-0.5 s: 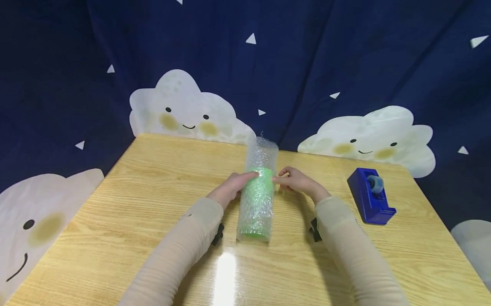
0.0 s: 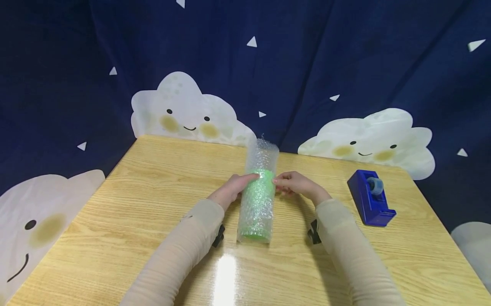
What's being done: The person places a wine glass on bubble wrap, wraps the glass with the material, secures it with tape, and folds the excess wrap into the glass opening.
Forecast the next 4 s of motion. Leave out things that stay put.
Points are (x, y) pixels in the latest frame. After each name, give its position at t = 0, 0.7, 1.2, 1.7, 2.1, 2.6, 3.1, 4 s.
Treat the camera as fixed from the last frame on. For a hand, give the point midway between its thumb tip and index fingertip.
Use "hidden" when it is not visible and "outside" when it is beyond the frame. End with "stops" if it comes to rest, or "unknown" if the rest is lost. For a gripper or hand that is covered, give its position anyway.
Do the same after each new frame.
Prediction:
green glass in bubble wrap: (257, 201) (257, 201) (257, 201) (276, 181) (280, 172) (280, 175) (279, 175) (275, 181)
left hand: (252, 177) (255, 178) (258, 177) (272, 160) (273, 162) (272, 160) (272, 157) (268, 157)
right hand: (275, 183) (280, 184) (273, 184) (290, 162) (292, 163) (290, 169) (289, 170) (289, 160)

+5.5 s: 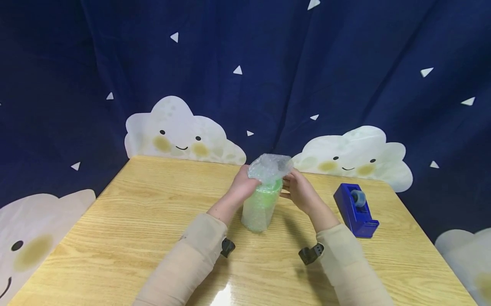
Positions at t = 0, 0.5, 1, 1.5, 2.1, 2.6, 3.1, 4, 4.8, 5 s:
right hand: (281, 171) (275, 177) (277, 177) (276, 171) (271, 176) (273, 181) (273, 178) (267, 172) (270, 175) (272, 172)

